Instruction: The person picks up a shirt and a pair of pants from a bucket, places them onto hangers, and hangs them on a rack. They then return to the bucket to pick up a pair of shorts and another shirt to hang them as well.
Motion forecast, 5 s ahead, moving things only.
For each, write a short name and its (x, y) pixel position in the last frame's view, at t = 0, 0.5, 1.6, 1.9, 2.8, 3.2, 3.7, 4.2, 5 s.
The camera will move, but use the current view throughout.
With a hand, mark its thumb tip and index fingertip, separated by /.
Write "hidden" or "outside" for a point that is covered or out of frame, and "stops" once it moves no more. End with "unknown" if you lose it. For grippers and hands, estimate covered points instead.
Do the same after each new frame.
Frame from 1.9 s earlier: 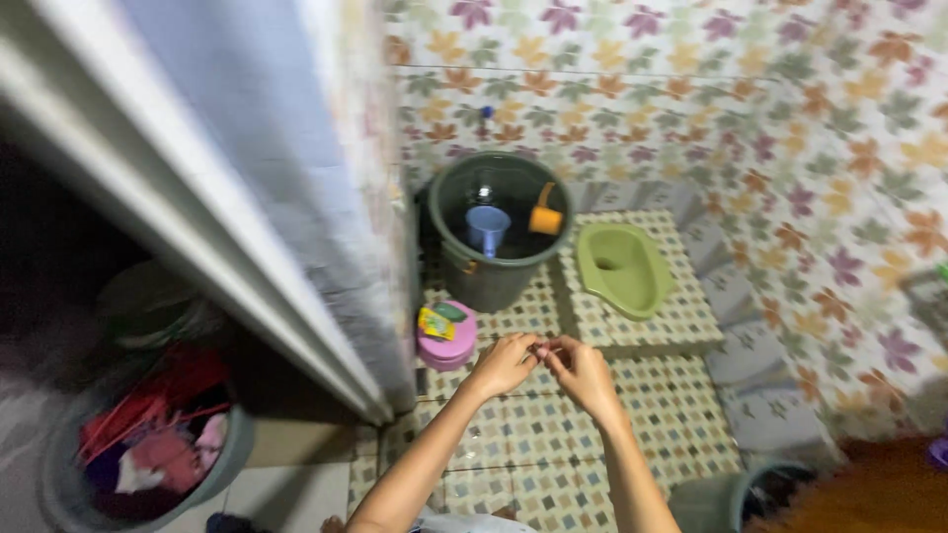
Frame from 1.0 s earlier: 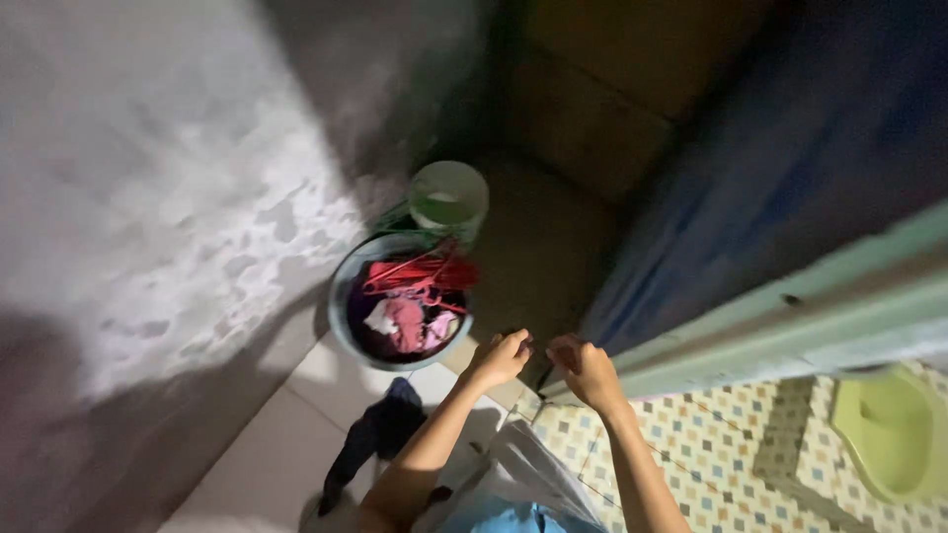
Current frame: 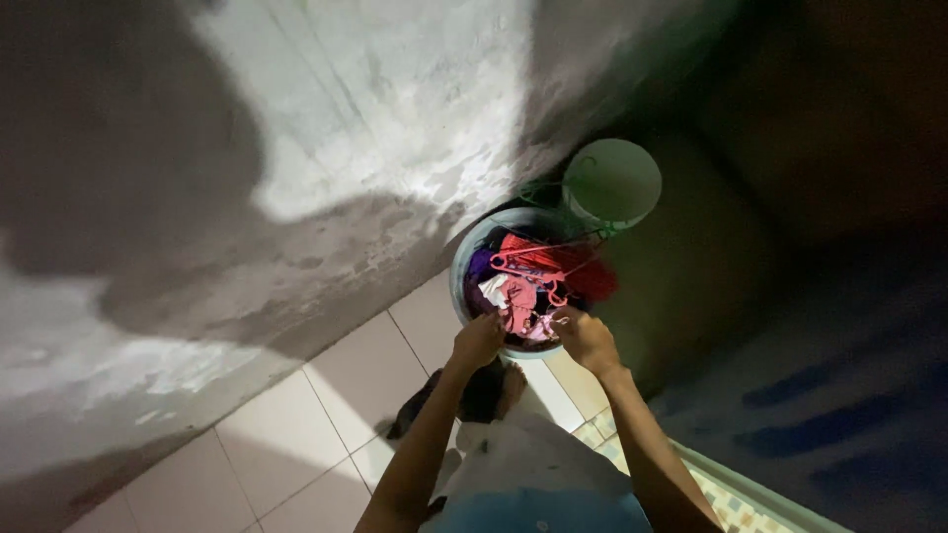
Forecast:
purple pants: (480, 264) (480, 264) (480, 264) (480, 264) (462, 273) (463, 292) (485, 292) (487, 298) (473, 299)
pink plastic hanger with a bow: (545, 265) (545, 265) (545, 265) (545, 265) (545, 265) (545, 265) (545, 265) (545, 265) (555, 247)
left hand: (501, 328)/(499, 315) (472, 279)/(471, 272) (470, 279)/(472, 275) (471, 276)/(474, 269) (464, 287)/(467, 279) (460, 295)/(466, 292) (481, 293)/(492, 286) (469, 290)/(462, 277) (463, 307)/(463, 283)
right hand: (553, 326)/(555, 317) (542, 306)/(548, 302) (502, 306)/(516, 297) (500, 300)/(523, 288) (467, 314)/(481, 311) (487, 313)/(495, 303) (479, 305)/(487, 292) (527, 295)/(530, 287) (547, 260)/(551, 260)

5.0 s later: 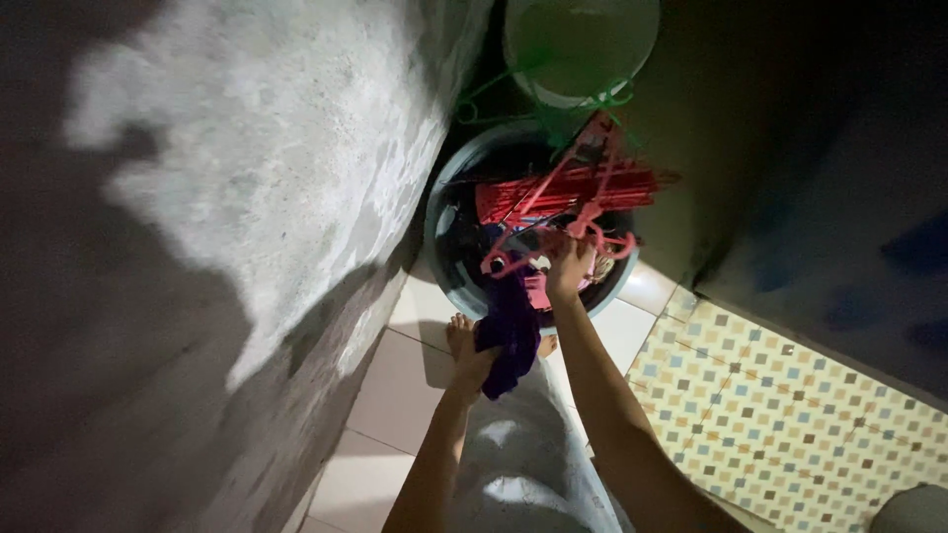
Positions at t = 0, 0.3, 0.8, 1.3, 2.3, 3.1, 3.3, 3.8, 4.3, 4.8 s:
purple pants: (508, 329) (526, 345) (586, 369) (638, 346) (818, 453) (928, 415) (800, 458) outside (859, 452) (889, 431)
pink plastic hanger with a bow: (570, 207) (657, 236) (654, 296) (744, 283) outside outside hidden hidden outside outside
left hand: (503, 349)/(485, 317) (516, 372)/(509, 322) (558, 348)/(566, 327) (608, 319)/(585, 263) (729, 369)/(702, 241) outside outside outside outside (886, 94)/outside
right hand: (571, 233)/(576, 229) (658, 251)/(656, 256) (637, 340)/(620, 305) (652, 358)/(696, 297) outside outside unknown

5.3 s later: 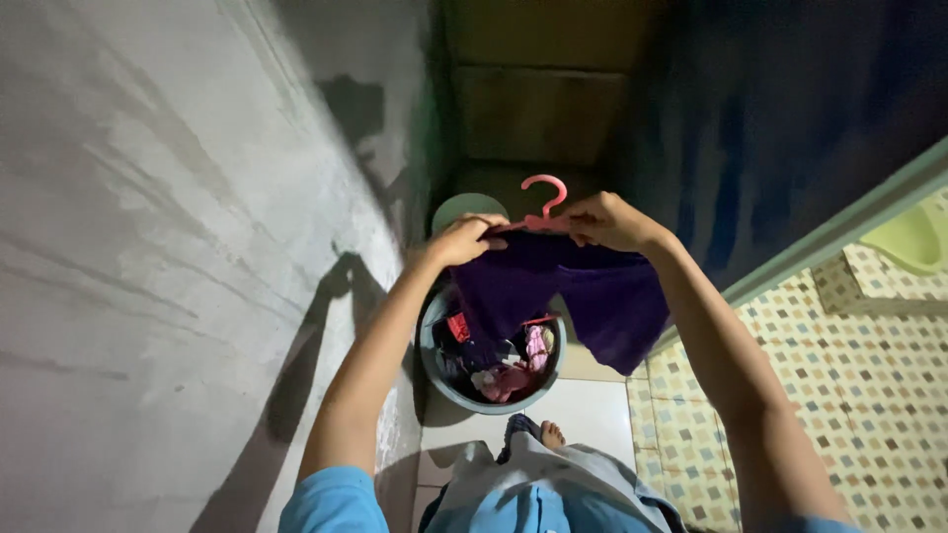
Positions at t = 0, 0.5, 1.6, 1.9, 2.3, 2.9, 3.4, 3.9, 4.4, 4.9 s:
purple pants: (555, 293) (590, 288) outside outside outside outside outside outside outside outside
pink plastic hanger with a bow: (544, 222) (607, 223) outside outside outside outside outside outside outside outside
left hand: (505, 243)/(509, 223) (556, 211)/(557, 206) (897, 280)/(903, 253) outside outside outside outside outside outside outside
right hand: (565, 228)/(554, 223) (697, 283)/(681, 284) outside outside outside outside outside outside outside outside

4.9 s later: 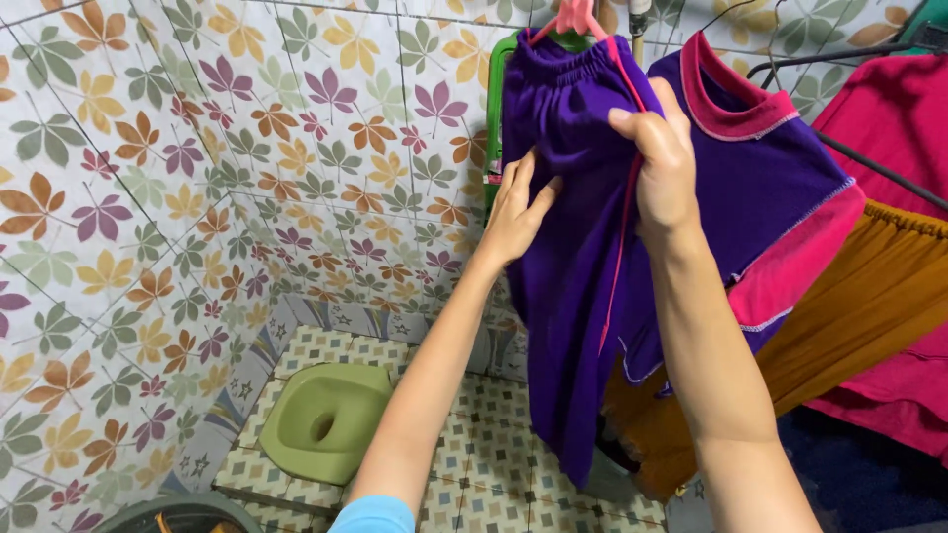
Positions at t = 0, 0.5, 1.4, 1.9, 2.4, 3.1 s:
purple pants: (575, 207) (548, 172) (563, 220) (509, 196) stops
left hand: (554, 182)/(536, 143) (552, 150)/(539, 111) (561, 228)/(559, 196) (520, 277)/(509, 252) (474, 382)/(476, 366) outside
right hand: (621, 119)/(619, 107) (606, 40)/(601, 32) (579, 130)/(606, 99) (547, 255)/(563, 225) (488, 372)/(484, 357) outside

